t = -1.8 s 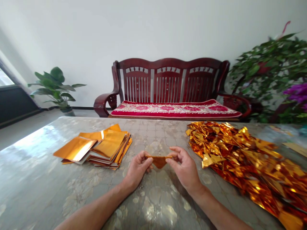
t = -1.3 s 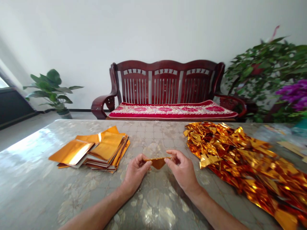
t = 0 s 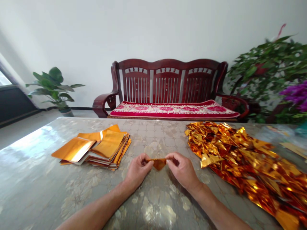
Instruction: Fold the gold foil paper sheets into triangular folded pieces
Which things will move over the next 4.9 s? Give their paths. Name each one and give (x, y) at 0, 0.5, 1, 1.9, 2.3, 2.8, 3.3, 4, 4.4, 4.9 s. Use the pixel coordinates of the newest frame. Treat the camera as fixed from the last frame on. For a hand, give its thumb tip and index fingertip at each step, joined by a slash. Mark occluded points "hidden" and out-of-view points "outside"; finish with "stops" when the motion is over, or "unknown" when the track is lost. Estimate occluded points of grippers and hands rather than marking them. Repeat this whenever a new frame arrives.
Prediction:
folded gold foil piece: (159, 164) (158, 163) (159, 163) (160, 167) (159, 167) stops
left hand: (154, 162)/(150, 165) (154, 160)/(149, 162) (156, 162)/(150, 162) (153, 164)/(150, 162) (151, 165)/(150, 167) (152, 167)/(156, 167) (150, 168)/(156, 169) (152, 169)/(156, 169) stops
right hand: (169, 160)/(166, 160) (169, 160)/(166, 160) (169, 159)/(168, 156) (169, 162)/(167, 164) (166, 166)/(163, 166) (166, 165)/(162, 166) (167, 163)/(161, 166) (167, 163)/(161, 166) (166, 164)/(161, 165) (166, 165)/(163, 167)

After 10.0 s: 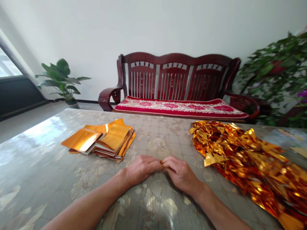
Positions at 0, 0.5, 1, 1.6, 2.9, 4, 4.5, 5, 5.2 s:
folded gold foil piece: (162, 164) (161, 157) (161, 157) (160, 156) (158, 155) (159, 155) (160, 154) (160, 154) (161, 151)
left hand: (158, 167)/(157, 173) (154, 158)/(156, 161) (153, 158)/(154, 161) (155, 157)/(154, 159) (152, 153)/(155, 152) (154, 153)/(159, 150) (151, 152)/(155, 146) (153, 152)/(157, 146) (152, 149)/(155, 144)
right hand: (166, 166)/(162, 170) (170, 160)/(164, 161) (171, 160)/(165, 160) (173, 159)/(165, 159) (171, 158)/(164, 158) (171, 158)/(163, 157) (170, 156)/(165, 152) (170, 157)/(165, 157) (171, 155)/(167, 155)

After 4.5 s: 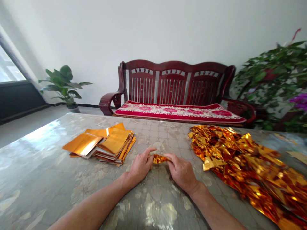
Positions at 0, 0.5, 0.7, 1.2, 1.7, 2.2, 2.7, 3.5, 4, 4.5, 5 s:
folded gold foil piece: (160, 158) (160, 158) (160, 155) (163, 153) (164, 151) (176, 139) (212, 136) hidden hidden hidden hidden
gold foil sheet with white back: (115, 141) (115, 141) (115, 141) (115, 141) (115, 141) (115, 141) (115, 141) (115, 141) (116, 139) (118, 139) (137, 147)
left hand: (151, 156)/(155, 150) (153, 156)/(156, 151) (152, 153)/(155, 148) (151, 153)/(155, 151) (151, 155)/(155, 152) (152, 155)/(155, 153) (152, 156)/(155, 155) (146, 150)/(150, 147) (126, 143)/(122, 142) (124, 142)/(123, 143) (144, 151)/(144, 153)
right hand: (170, 160)/(164, 156) (170, 161)/(165, 161) (171, 159)/(166, 159) (173, 158)/(170, 157) (176, 157)/(170, 157) (186, 145)/(183, 145) (219, 142)/(216, 139) (185, 152)/(177, 151) (177, 160)/(170, 161) (177, 161)/(170, 162) (173, 158)/(168, 158)

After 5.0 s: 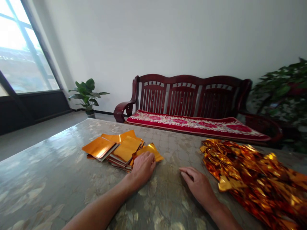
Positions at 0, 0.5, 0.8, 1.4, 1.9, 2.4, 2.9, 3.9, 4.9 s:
gold foil sheet with white back: (148, 155) (161, 166) (172, 161) (171, 165) stops
left hand: (154, 161)/(154, 163) (171, 181)/(168, 183) (160, 168)/(160, 151) (165, 176)/(165, 178) (162, 170)/(159, 175) stops
right hand: (184, 172)/(179, 171) (176, 171)/(173, 167) (188, 173)/(181, 171) (179, 179)/(179, 183) (179, 174)/(182, 179) stops

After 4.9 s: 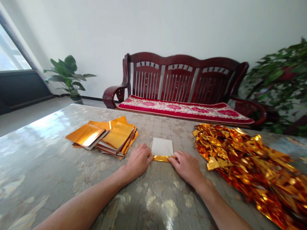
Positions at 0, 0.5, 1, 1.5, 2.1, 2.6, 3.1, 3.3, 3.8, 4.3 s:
gold foil sheet with white back: (162, 149) (163, 150) (163, 150) (163, 150) (163, 150) (163, 150) (169, 153) (169, 159) (163, 166) (163, 170)
left hand: (153, 155)/(150, 158) (153, 154)/(149, 158) (153, 155)/(149, 158) (153, 155)/(149, 159) (160, 165)/(164, 164) (151, 167)/(154, 166) (154, 157)/(156, 152) (155, 155)/(155, 153) (156, 161)/(159, 156) (159, 166)/(154, 157)
right hand: (171, 157)/(176, 163) (170, 157)/(175, 163) (173, 158)/(175, 163) (173, 158)/(174, 163) (171, 158)/(168, 153) (177, 165)/(173, 167) (170, 173)/(166, 175) (163, 177)/(159, 178) (169, 166)/(162, 167) (166, 161)/(164, 159)

